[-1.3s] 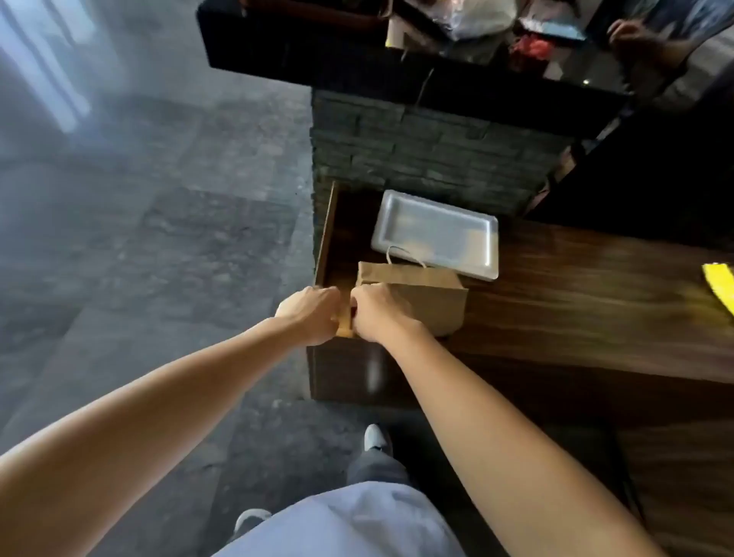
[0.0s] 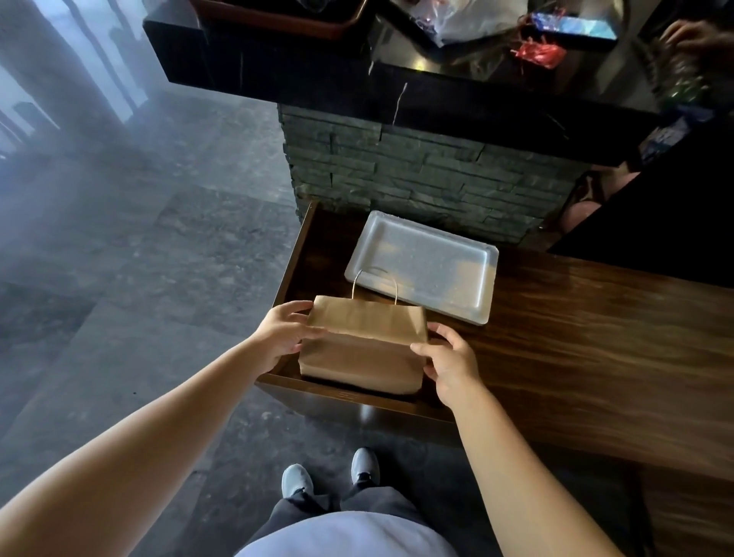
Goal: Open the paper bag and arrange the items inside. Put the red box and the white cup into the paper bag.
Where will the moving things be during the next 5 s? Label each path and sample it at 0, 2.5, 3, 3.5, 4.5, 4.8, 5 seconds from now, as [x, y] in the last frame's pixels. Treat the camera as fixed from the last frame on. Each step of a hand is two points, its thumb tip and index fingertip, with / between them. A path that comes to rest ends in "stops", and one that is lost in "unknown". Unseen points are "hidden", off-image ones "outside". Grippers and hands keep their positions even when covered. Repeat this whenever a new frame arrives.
brown paper bag: [364, 345] [383, 336] [380, 327] [377, 318] [381, 285] [386, 281] [391, 281]
small red box: hidden [389, 370] [373, 347] [357, 323] [369, 299] [362, 299] [364, 316]
left hand: [328, 335]/[320, 305] [375, 359]/[372, 358] unknown
right hand: [410, 346]/[424, 326] [380, 329]/[385, 330] unknown

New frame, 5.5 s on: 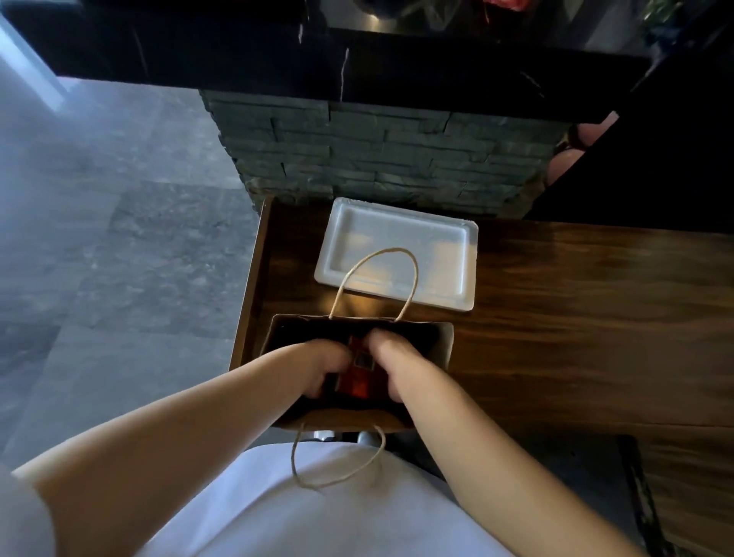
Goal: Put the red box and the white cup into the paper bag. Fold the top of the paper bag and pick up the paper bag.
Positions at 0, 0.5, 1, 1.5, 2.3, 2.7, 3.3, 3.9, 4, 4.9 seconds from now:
brown paper bag: [358, 370] [358, 370] [358, 370] [358, 370] [345, 360] [343, 362] [341, 369] [345, 362] [346, 363] [315, 385]
small red box: [361, 365] [347, 371] [349, 369] [352, 371] [359, 361] hidden hidden hidden hidden hidden
left hand: [360, 365]/[368, 380] [324, 315]/[322, 329] [323, 352]/[317, 348] [316, 354]/[316, 353] [276, 371]/[291, 340] [284, 314]/[289, 323] [336, 369]/[335, 358] [291, 368]/[302, 356] [291, 369]/[302, 358] [266, 373]/[269, 358]
right hand: [367, 335]/[352, 345] [348, 387]/[355, 369] [352, 391]/[359, 366] [364, 362]/[367, 346] [402, 387]/[398, 360] [397, 340]/[407, 325] [338, 362]/[334, 355] [397, 369]/[392, 356] [390, 373]/[384, 355] [370, 360]/[365, 354]

